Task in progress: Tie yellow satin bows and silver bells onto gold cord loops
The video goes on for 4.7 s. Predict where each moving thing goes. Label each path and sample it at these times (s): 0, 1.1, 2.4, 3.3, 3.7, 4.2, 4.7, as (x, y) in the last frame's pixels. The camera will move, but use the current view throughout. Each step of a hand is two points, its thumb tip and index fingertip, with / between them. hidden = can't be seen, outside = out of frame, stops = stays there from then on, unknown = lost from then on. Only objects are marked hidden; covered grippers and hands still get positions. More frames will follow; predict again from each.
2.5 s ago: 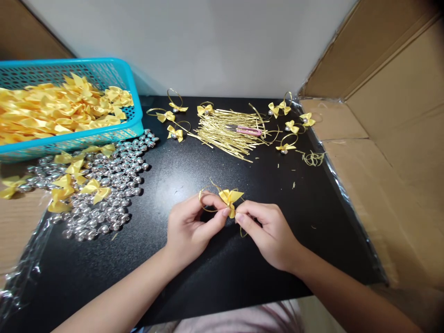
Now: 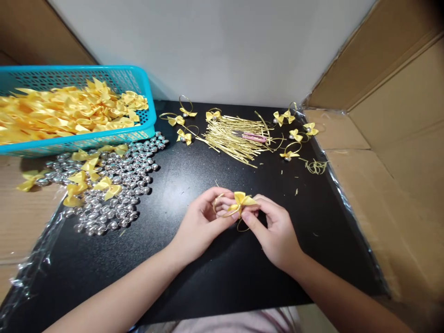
yellow satin bow with bell and gold cord: (240, 203) (239, 210) (240, 203) (237, 202) (233, 201) (228, 193) (229, 195)
thin metal needle: hidden hidden hidden hidden (271, 203) (290, 189) (247, 197)
left hand: (241, 212)/(235, 200) (235, 213)/(238, 212) (237, 209)/(237, 211) (240, 208)/(238, 205) (236, 203)/(232, 203) (230, 196)/(226, 195) (232, 198)/(224, 198)
right hand: (242, 211)/(244, 221) (244, 209)/(242, 208) (241, 208)/(242, 211) (249, 208)/(250, 209) (274, 199)/(276, 203) (283, 188)/(284, 191) (249, 196)/(246, 199)

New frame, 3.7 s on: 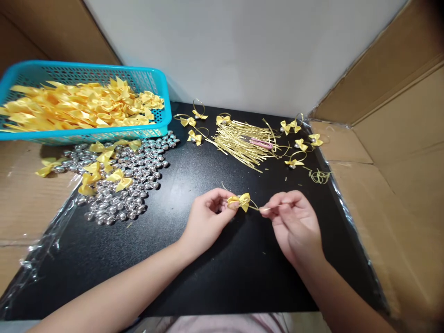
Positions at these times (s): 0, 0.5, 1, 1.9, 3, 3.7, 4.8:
thin metal needle: (277, 206) (295, 195) (253, 200) hidden hidden (260, 202) hidden
left hand: (242, 204)/(238, 204) (236, 198)/(231, 196) (238, 199)/(230, 199) (238, 201)/(233, 199) (240, 199)/(233, 199) (239, 201)/(241, 195) (239, 205)/(241, 199)
right hand: (281, 203)/(281, 207) (289, 193)/(289, 196) (255, 199)/(251, 202) (263, 212)/(259, 215) (244, 242)/(239, 249) (262, 200)/(261, 198) (250, 210)/(248, 203)

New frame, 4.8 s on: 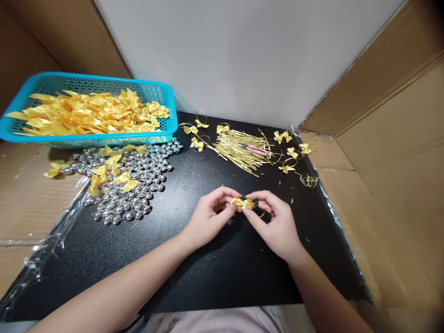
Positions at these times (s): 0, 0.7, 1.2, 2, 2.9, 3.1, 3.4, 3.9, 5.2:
yellow satin bow with bell and gold cord: (243, 203) (241, 201) (239, 201) (236, 199) (238, 197) (238, 199) (237, 197) (236, 197) (232, 206)
left hand: (239, 204)/(241, 199) (241, 206)/(240, 202) (237, 202)/(238, 202) (235, 198)/(236, 199) (235, 198)/(236, 199) (237, 199)/(237, 199) (236, 197)/(236, 197) stops
right hand: (249, 208)/(247, 202) (282, 210)/(282, 211) (285, 244)/(286, 248) (284, 270)/(281, 272) (250, 202)/(250, 201) (245, 202)/(245, 204) (239, 212)/(239, 216) (259, 232)/(244, 219) unknown

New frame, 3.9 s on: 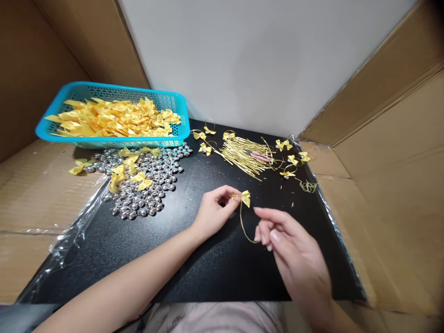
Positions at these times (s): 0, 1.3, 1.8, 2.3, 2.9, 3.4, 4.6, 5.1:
thin metal needle: hidden (364, 159) hidden hidden (280, 107) hidden (285, 165) hidden

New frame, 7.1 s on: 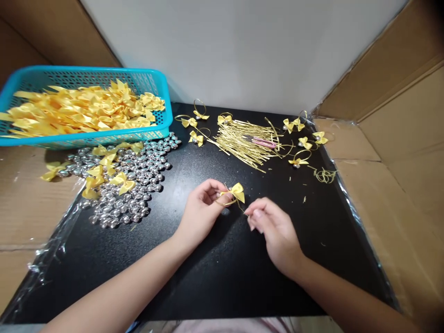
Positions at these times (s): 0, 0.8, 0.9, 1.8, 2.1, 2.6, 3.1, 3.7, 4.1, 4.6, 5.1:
yellow satin bow with bell and gold cord: (234, 193) (209, 167) (211, 170) (245, 201) (247, 203) (249, 205) (247, 206) (252, 209) (250, 211) stops
left hand: (236, 194)/(226, 195) (207, 170)/(200, 170) (211, 172)/(204, 172) (245, 208)/(238, 204) (246, 211)/(244, 205) (247, 214)/(241, 212) (251, 213)/(244, 204) (252, 215)/(247, 215) (249, 214)/(242, 214) (248, 212)/(244, 215) (246, 216)/(245, 214)
right hand: (253, 209)/(244, 218) (222, 268)/(221, 274) (231, 245)/(228, 250) (238, 216)/(258, 204) (243, 212)/(256, 206) (242, 210)/(241, 201) (243, 211)/(243, 203) (247, 214)/(250, 207) (246, 220)/(246, 209) (247, 212)/(249, 213) (250, 208)/(252, 210)

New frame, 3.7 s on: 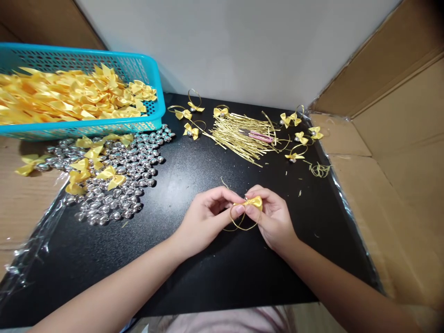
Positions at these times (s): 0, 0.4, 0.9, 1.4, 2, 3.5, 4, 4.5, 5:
yellow satin bow with bell and gold cord: (250, 203) (248, 205) (245, 208) (245, 207) (246, 208) (238, 197) (233, 181) (231, 181) (236, 189)
left hand: (249, 208)/(244, 209) (247, 208)/(239, 208) (245, 206)/(241, 209) (243, 210)/(243, 209) (245, 210)/(241, 208) (236, 204)/(241, 203) (228, 185)/(224, 185) (226, 185)/(222, 185) (230, 195)/(230, 195)
right hand: (245, 208)/(247, 201) (244, 213)/(244, 203) (244, 205)/(246, 207) (248, 202)/(250, 204) (246, 201)/(250, 206) (241, 211)/(238, 217) (271, 224)/(271, 234) (271, 215)/(269, 228) (260, 198)/(254, 198)

